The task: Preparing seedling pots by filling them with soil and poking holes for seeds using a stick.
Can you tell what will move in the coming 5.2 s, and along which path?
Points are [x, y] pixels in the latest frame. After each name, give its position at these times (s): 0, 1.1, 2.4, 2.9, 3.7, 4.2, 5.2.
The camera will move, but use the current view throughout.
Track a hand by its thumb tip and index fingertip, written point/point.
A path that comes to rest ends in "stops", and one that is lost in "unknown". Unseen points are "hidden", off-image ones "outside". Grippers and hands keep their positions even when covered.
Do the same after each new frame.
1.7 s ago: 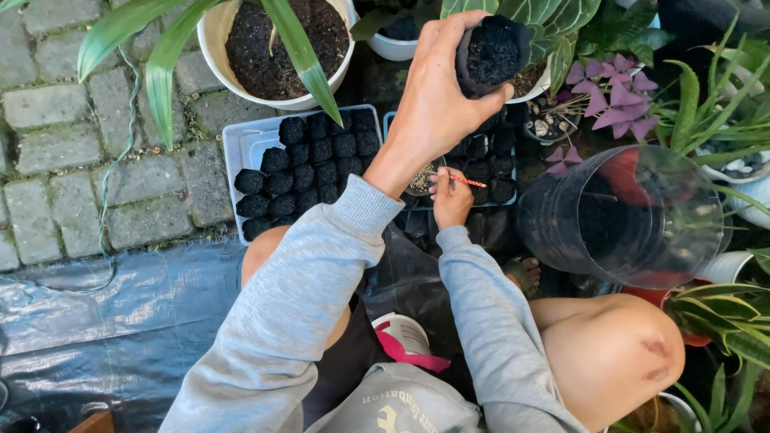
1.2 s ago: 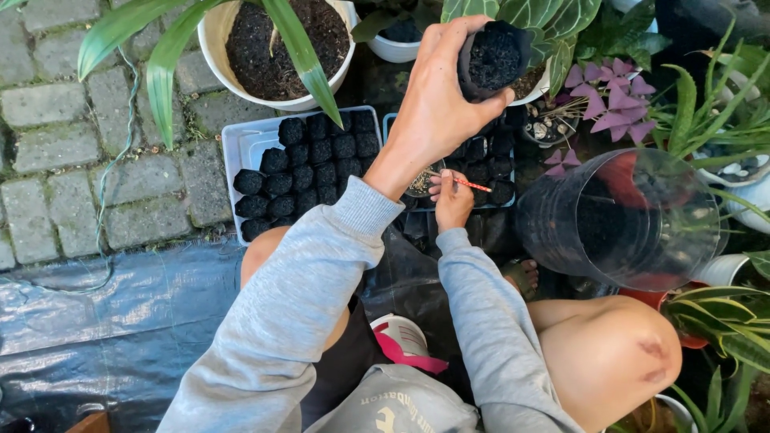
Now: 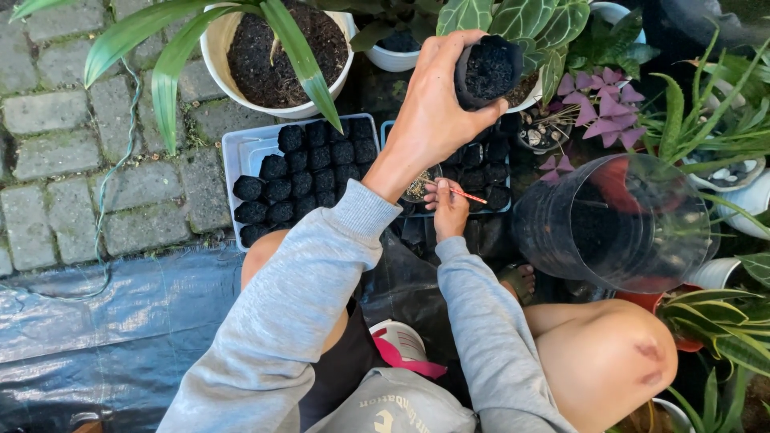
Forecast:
small black soil-filled seedling bag: [487, 71] [491, 70] [485, 95] [505, 133] [510, 140] [510, 140] [516, 136]
wooden chopstick with red patterned end: [455, 191] [458, 194] [652, 145] [692, 155] [649, 178] [692, 177] [701, 177]
left hand: [497, 105]/[483, 37] [497, 105]/[485, 37] [507, 137]/[494, 58] [514, 173]/[522, 99] [518, 176]/[532, 104] [518, 176]/[529, 104] [521, 157]/[530, 101]
right hand: [444, 183]/[437, 180] [450, 184]/[439, 184] [698, 137]/[659, 136] [726, 139]/[679, 142] [617, 156]/[604, 156] [676, 155]/[641, 161] [703, 154]/[660, 155]

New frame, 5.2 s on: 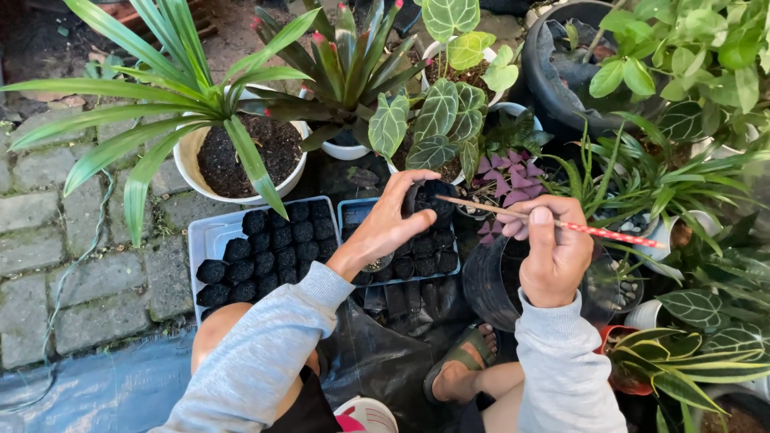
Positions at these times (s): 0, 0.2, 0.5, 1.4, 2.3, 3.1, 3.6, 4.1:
small black soil-filled seedling bag: [431, 203] [429, 204] [427, 203] [414, 185] [444, 223] [447, 226] [450, 222] [441, 217]
wooden chopstick with red patterned end: [549, 223] [545, 225] [568, 223] [562, 199] [475, 201] [478, 200] [471, 198] [470, 206]
left hand: [435, 219]/[438, 177] [428, 212]/[439, 176] [426, 207]/[435, 180] [413, 187]/[417, 161] [448, 249]/[458, 201] [458, 254]/[465, 201] [452, 251]/[462, 201] [454, 241]/[449, 192]
right hand: [543, 207]/[523, 210] [539, 210]/[525, 211] [568, 209]/[550, 208] [561, 192]/[544, 180] [439, 225]/[462, 190] [449, 207]/[459, 189] [433, 222]/[457, 190] [446, 217]/[457, 190]

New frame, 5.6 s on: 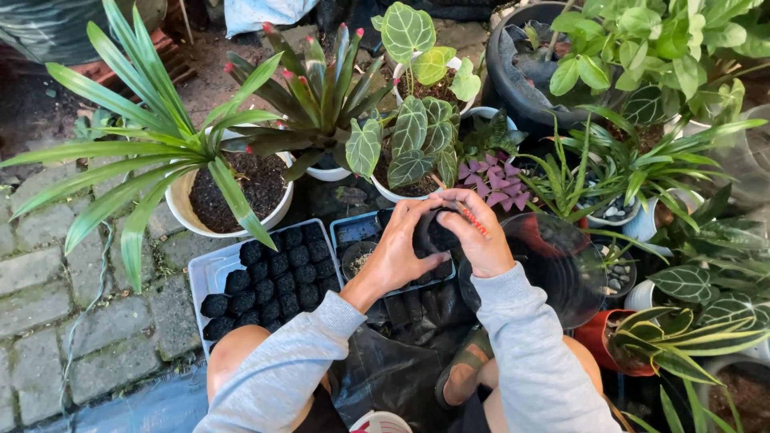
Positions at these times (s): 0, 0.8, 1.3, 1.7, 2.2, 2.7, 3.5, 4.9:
right hand: [436, 214]/[438, 191] [424, 226]/[433, 194] [437, 215]/[440, 191] [436, 220]/[439, 194] [432, 216]/[437, 193] [435, 217]/[440, 191] [435, 228]/[442, 195] [428, 224]/[432, 195]

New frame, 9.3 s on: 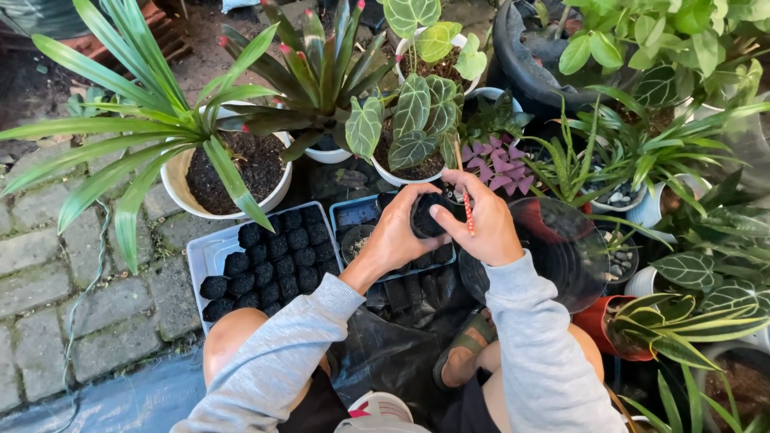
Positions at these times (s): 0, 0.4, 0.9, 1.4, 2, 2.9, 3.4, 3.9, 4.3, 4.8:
right hand: [430, 211]/[442, 174] [429, 210]/[440, 174] [429, 210]/[439, 177] [438, 204]/[443, 177] [437, 206]/[442, 180] [422, 220]/[430, 183] [420, 225]/[428, 182] [424, 214]/[432, 181] [435, 200]/[437, 179] [435, 200]/[437, 179]

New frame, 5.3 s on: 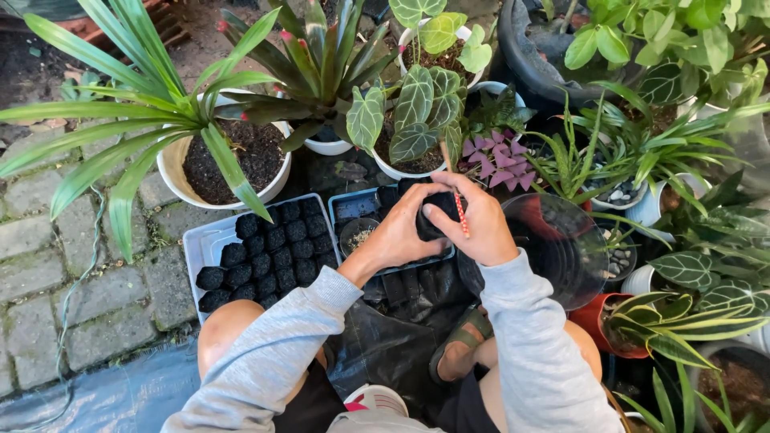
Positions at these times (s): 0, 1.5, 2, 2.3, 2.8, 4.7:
small black soil-filled seedling bag: [438, 215] [435, 211] [436, 209] [436, 212] [428, 195] [198, 257]
wooden chopstick with red patterned end: [456, 190] [460, 185] [460, 186] [463, 185] [472, 181] hidden
left hand: [446, 245]/[445, 188] [445, 242]/[443, 186] [442, 237]/[443, 184] [442, 237]/[447, 184] [438, 222]/[428, 168] [198, 253]/[198, 256]
right hand: [425, 211]/[433, 177] [429, 204]/[435, 172] [427, 205]/[438, 171] [432, 202]/[439, 172] [459, 180]/[444, 166] unknown

